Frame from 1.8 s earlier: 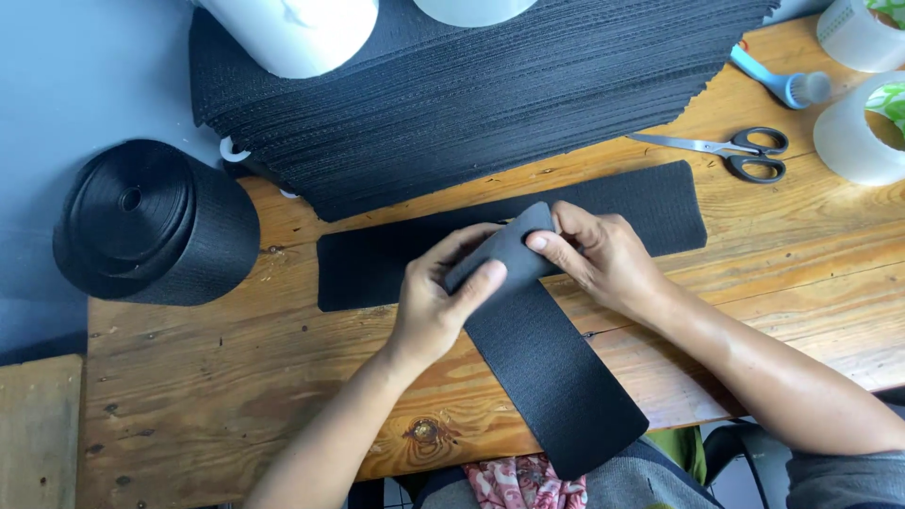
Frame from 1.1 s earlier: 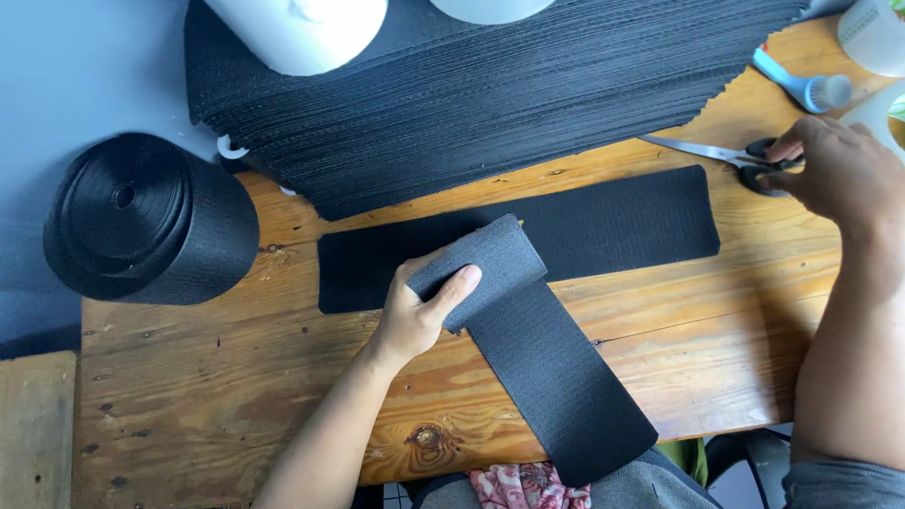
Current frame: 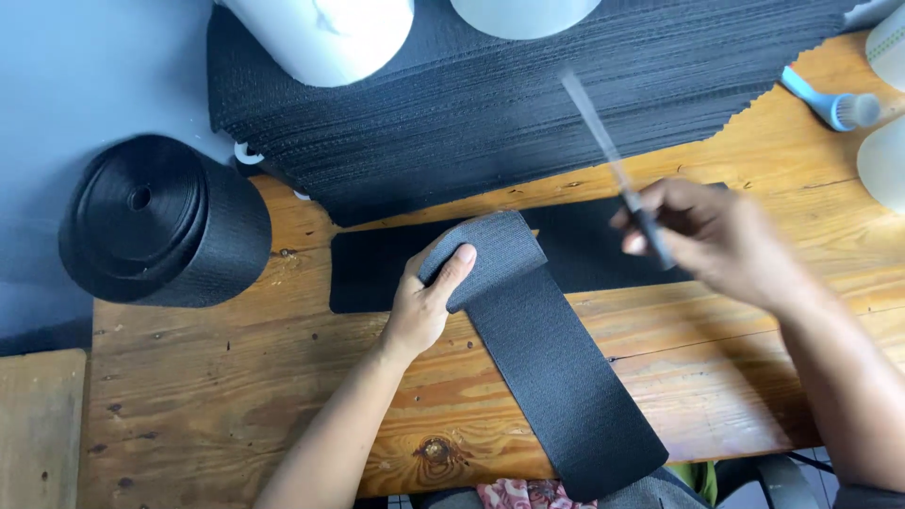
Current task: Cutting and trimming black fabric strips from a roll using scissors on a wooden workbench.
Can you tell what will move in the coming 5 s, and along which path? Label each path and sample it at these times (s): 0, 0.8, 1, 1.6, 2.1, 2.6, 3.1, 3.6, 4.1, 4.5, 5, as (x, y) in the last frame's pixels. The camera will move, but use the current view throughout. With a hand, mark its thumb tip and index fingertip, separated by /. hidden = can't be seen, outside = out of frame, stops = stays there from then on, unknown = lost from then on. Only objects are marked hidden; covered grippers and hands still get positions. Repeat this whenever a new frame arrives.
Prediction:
black-handled scissors: (629, 198) (561, 256) stops
left hand: (468, 250)/(489, 230) (470, 265)/(483, 256) (471, 272)/(480, 260) (485, 279)/(489, 268) (495, 287)/(486, 263) stops
right hand: (639, 240)/(630, 232) (568, 310)/(585, 279) (572, 320)/(592, 280) (570, 321)/(592, 280) (569, 325)/(586, 277) stops

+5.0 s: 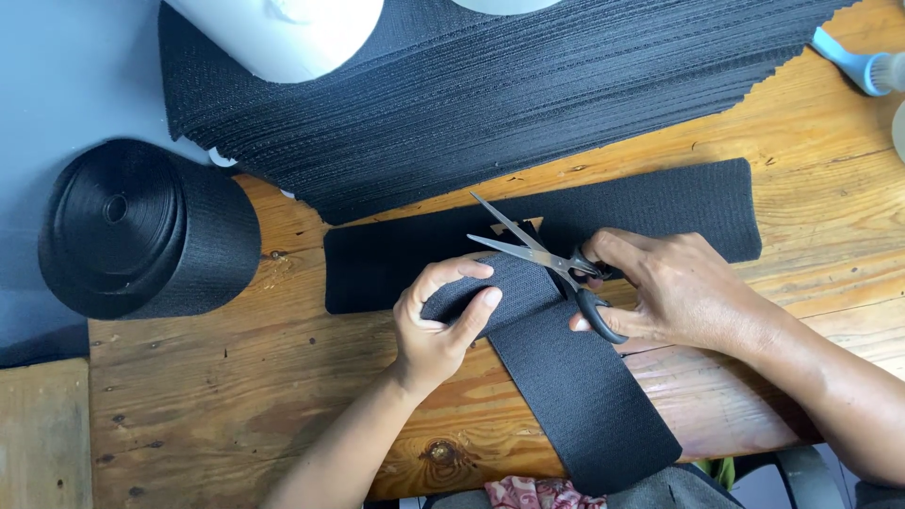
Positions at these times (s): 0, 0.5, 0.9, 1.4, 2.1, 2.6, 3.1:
black-handled scissors: (559, 263) (558, 263) (558, 264) (558, 265) (559, 264) (587, 237) (589, 243)
left hand: (492, 292)/(483, 272) (493, 293)/(484, 275) (493, 293)/(484, 275) (494, 294)/(485, 276) (493, 293)/(484, 276) (493, 290)/(484, 272) (468, 272)/(466, 246)
right hand: (578, 325)/(595, 267) (578, 325)/(595, 262) (578, 325)/(594, 262) (578, 324)/(596, 262) (578, 327)/(602, 269) (598, 286)/(610, 274) (548, 289)/(549, 245)

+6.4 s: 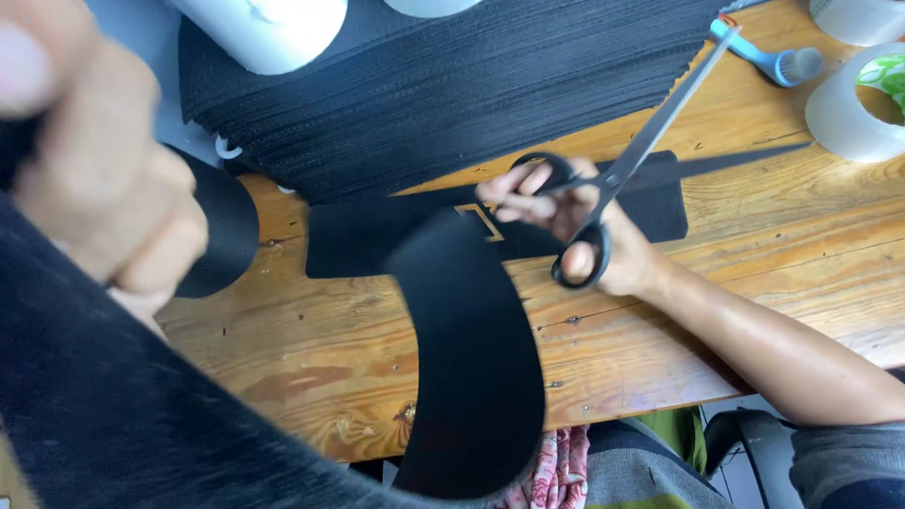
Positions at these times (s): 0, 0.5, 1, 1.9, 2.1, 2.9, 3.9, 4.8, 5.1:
plain black fabric strip: hidden (324, 282) (386, 355) (463, 410) (477, 393) (462, 347) (456, 362) stops
black-handled scissors: (608, 184) (600, 363) (554, 465) (650, 312) (577, 280) (526, 290) (519, 284) stops
right hand: (574, 275)/(530, 184) (623, 474)/(519, 368) (522, 439)/(536, 414) (600, 352)/(600, 318) (555, 318)/(561, 305) (534, 341)/(553, 308) (531, 333)/(542, 288) stops

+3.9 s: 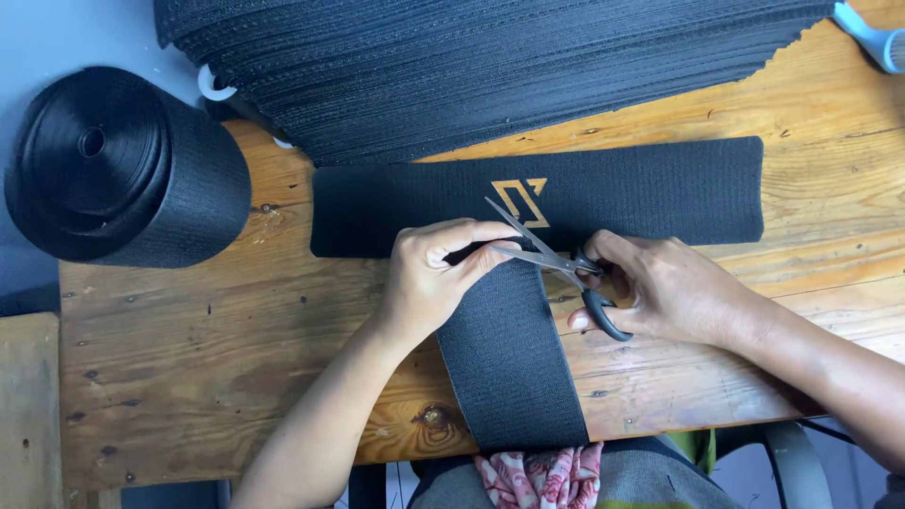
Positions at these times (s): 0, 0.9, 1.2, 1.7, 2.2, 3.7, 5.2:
black-handled scissors: (566, 264) (563, 264) (562, 264) (562, 262) (560, 264) (578, 248) (574, 255)
right hand: (578, 321)/(592, 270) (580, 316)/(590, 271) (579, 316)/(591, 272) (577, 314)/(592, 274) (571, 316)/(591, 276) (578, 288)/(589, 265) (600, 308)/(615, 265)

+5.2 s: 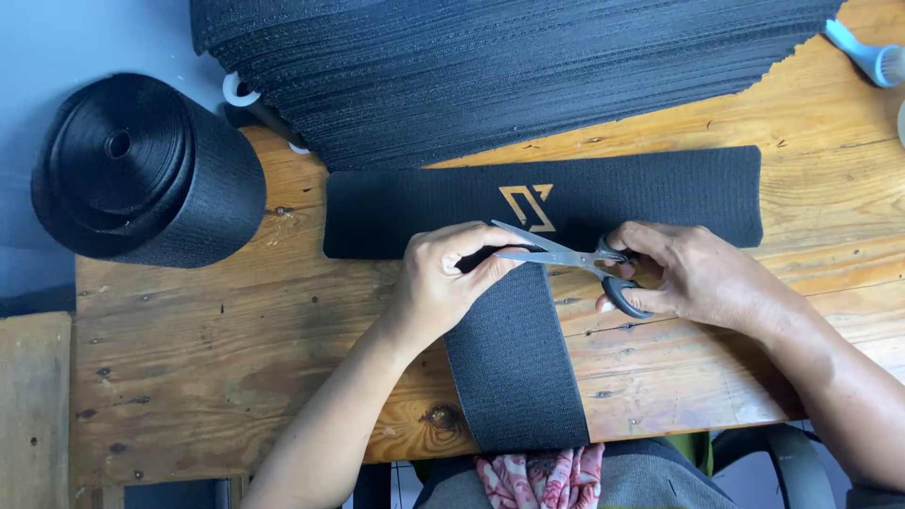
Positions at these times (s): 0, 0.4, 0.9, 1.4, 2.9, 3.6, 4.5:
black-handled scissors: (580, 259) (579, 260) (579, 259) (579, 259) (624, 215) (634, 194) (753, 134)
left hand: (518, 255)/(522, 248) (517, 256)/(526, 249) (517, 258)/(522, 250) (516, 257)/(521, 250) (522, 255)/(521, 246) (520, 258)/(514, 233) (511, 248)/(512, 222)
right hand: (605, 310)/(620, 269) (602, 310)/(616, 270) (604, 304)/(613, 262) (602, 301)/(620, 268) (635, 242)/(631, 229) (646, 245)/(654, 205) (772, 163)/(790, 129)

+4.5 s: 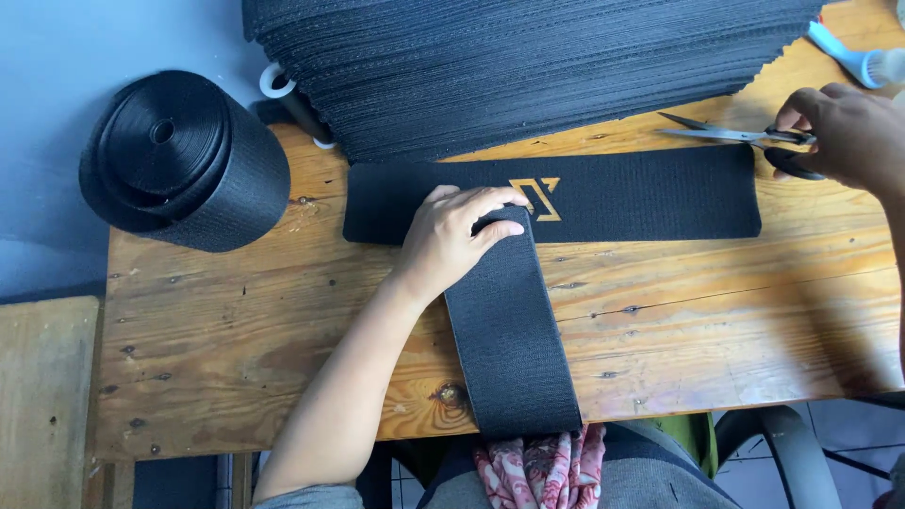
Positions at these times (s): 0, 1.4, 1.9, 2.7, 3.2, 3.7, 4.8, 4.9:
plain black fabric strip: (508, 332) (662, 203) (679, 190) (678, 180) (699, 196) (669, 177) (668, 208) (702, 269)
black-handled scissors: (749, 136) hidden hidden outside stops
pink floral cloth: (540, 471) (591, 469) (595, 461) outside outside stops
left hand: (519, 227)/(520, 202) (592, 429)/(569, 314) (546, 462)/(561, 420) outside/(546, 494) (549, 371)/(490, 296) (369, 276)/(330, 305) (630, 307)/(600, 230) (648, 462)/(683, 410)
right hand: (769, 163)/(784, 130) (738, 97)/(740, 63) (812, 56)/(821, 83) (893, 39)/outside outside outside (689, 256)/(732, 252) (733, 239)/(739, 209)

